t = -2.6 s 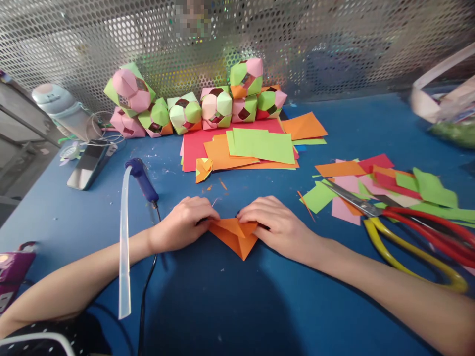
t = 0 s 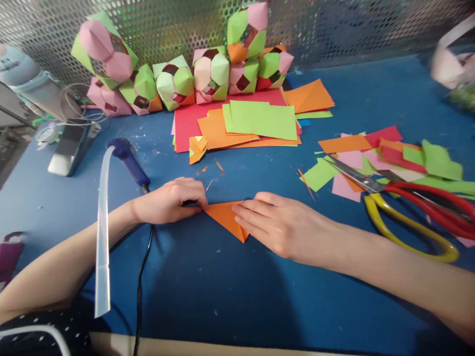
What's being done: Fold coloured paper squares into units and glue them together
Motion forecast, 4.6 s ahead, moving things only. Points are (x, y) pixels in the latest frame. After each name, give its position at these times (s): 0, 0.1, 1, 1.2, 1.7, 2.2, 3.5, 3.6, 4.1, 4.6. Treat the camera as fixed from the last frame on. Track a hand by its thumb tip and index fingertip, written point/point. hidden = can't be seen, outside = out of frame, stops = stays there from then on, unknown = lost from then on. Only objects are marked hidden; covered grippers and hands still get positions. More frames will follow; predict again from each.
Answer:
orange paper square: (232, 219) (232, 218) (231, 219) (236, 221) (231, 220) (237, 222) (238, 217) (236, 216) (242, 217) (246, 214)
left hand: (203, 207)/(208, 214) (202, 208)/(207, 214) (200, 203)/(214, 204) (233, 257)/(233, 228) (232, 256)/(217, 221) (243, 257)/(231, 215) (237, 249)/(227, 212) (233, 241)/(217, 209) (221, 226)/(222, 210) (216, 217)/(229, 211)
right hand: (250, 224)/(238, 220) (251, 224)/(237, 220) (256, 231)/(237, 220) (256, 234)/(237, 222) (260, 235)/(234, 220) (263, 235)/(238, 220) (257, 238)/(242, 217) (258, 238)/(244, 216) (266, 228)/(248, 211) (262, 212)/(268, 173)

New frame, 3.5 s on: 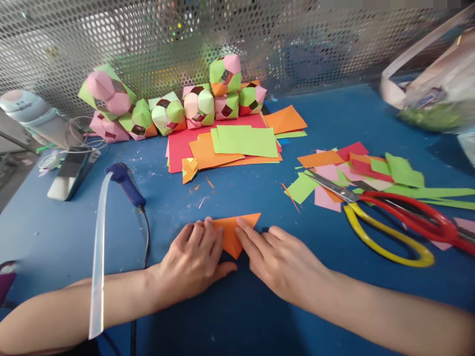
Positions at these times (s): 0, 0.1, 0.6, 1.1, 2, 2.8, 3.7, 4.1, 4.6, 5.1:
orange paper square: (232, 233) (230, 233) (235, 234) (237, 231) (231, 221) (213, 208) (210, 216) (213, 220) (215, 227) (221, 234)
left hand: (233, 266)/(221, 230) (228, 259)/(211, 227) (215, 243)/(216, 228) (210, 235)/(221, 229) (208, 212)/(202, 212) (200, 209)/(195, 204) (200, 209)/(201, 199) (205, 213)/(205, 206) (206, 212)/(211, 203) (212, 220)/(215, 220)
right hand: (251, 254)/(236, 234) (252, 255)/(238, 232) (258, 244)/(240, 228) (252, 228)/(253, 192) (249, 216)/(242, 193) (258, 192)/(253, 199) (221, 202)/(224, 195) (222, 201)/(228, 207) (226, 200)/(221, 201) (222, 205)/(225, 208)

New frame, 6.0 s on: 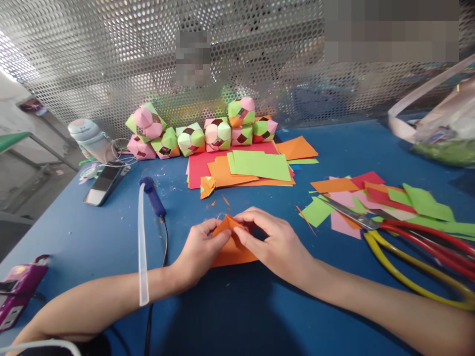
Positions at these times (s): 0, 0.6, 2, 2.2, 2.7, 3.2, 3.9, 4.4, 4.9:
orange paper square: (233, 246) (233, 249) (235, 255) (234, 255) (235, 255) (237, 258) (235, 253) stops
right hand: (240, 228)/(235, 227) (239, 229)/(238, 230) (245, 235)/(239, 240) (246, 236)/(239, 241) (247, 237)/(237, 239) (249, 245)/(236, 245) (241, 238)/(237, 237) (241, 233)/(238, 241) (240, 235)/(239, 243)

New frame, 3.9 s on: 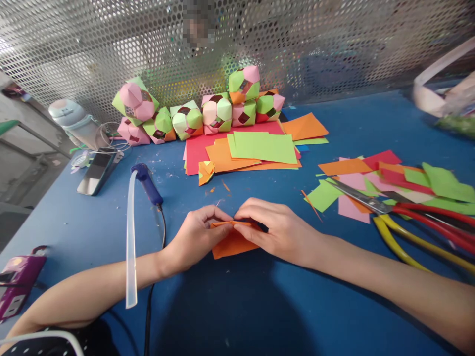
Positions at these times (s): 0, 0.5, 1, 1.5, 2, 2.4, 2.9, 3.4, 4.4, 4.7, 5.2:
orange paper square: (234, 241) (234, 239) (234, 238) (236, 240) (235, 241) (236, 240) (236, 243) (230, 230) (237, 229) (237, 231) (238, 236)
left hand: (233, 226)/(233, 226) (231, 225)/(235, 221) (232, 224)/(237, 224) (229, 222)/(237, 228) (226, 223)/(234, 228) (226, 223)/(232, 225) (230, 223)/(232, 231) (224, 216)/(224, 221) (226, 221)/(222, 215) (228, 221)/(220, 217) (229, 221)/(221, 220)
right hand: (240, 226)/(236, 225) (240, 221)/(237, 229) (239, 223)/(238, 231) (239, 223)/(241, 233) (239, 224)/(243, 234) (240, 221)/(242, 230) (240, 222)/(243, 234) (236, 218)/(232, 210) (246, 208)/(233, 201) (241, 209)/(239, 205) (249, 218)/(237, 220)

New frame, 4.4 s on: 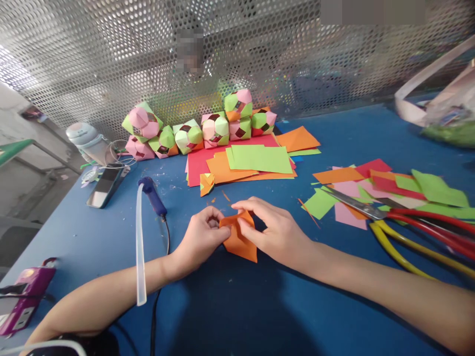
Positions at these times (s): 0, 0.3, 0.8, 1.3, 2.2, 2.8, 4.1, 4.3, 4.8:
orange paper square: (238, 237) (239, 239) (239, 243) (240, 246) (239, 239) (239, 243) (241, 246) stops
left hand: (227, 229)/(224, 224) (230, 229)/(222, 226) (230, 229)/(223, 229) (231, 230)/(223, 229) (231, 229)/(220, 231) (232, 228)/(222, 229) (233, 231)/(225, 230) (234, 231)/(226, 230) (237, 234)/(225, 233)
right hand: (245, 217)/(233, 210) (241, 218)/(239, 214) (249, 226)/(237, 228) (246, 225)/(239, 231) (244, 219)/(245, 218) (250, 218)/(243, 228) (238, 224)/(243, 229) (238, 223)/(233, 227) (239, 224)/(241, 234)

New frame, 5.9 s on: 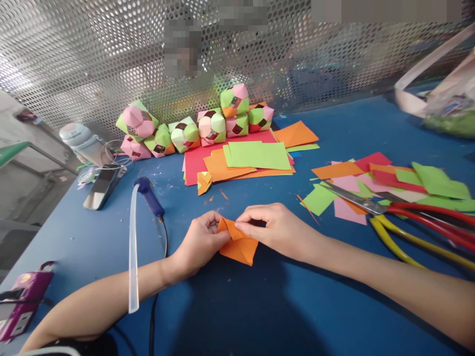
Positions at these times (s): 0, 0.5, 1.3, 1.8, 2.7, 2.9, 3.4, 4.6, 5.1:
orange paper square: (238, 243) (239, 246) (239, 247) (241, 246) (236, 233) (237, 233) (240, 241) (238, 220) (233, 235)
left hand: (234, 234)/(226, 230) (235, 234)/(227, 231) (238, 236)/(227, 234) (237, 233)/(227, 235) (230, 222)/(220, 223) (229, 223)/(219, 225) (231, 227)/(224, 230) (229, 219)/(228, 217) (236, 228)/(229, 227)
right hand: (239, 224)/(240, 235) (242, 225)/(242, 236) (242, 226)/(238, 234) (241, 226)/(239, 236) (241, 216)/(244, 225) (242, 216)/(242, 227) (235, 224)/(232, 227) (248, 211)/(248, 212) (243, 220)/(243, 223)

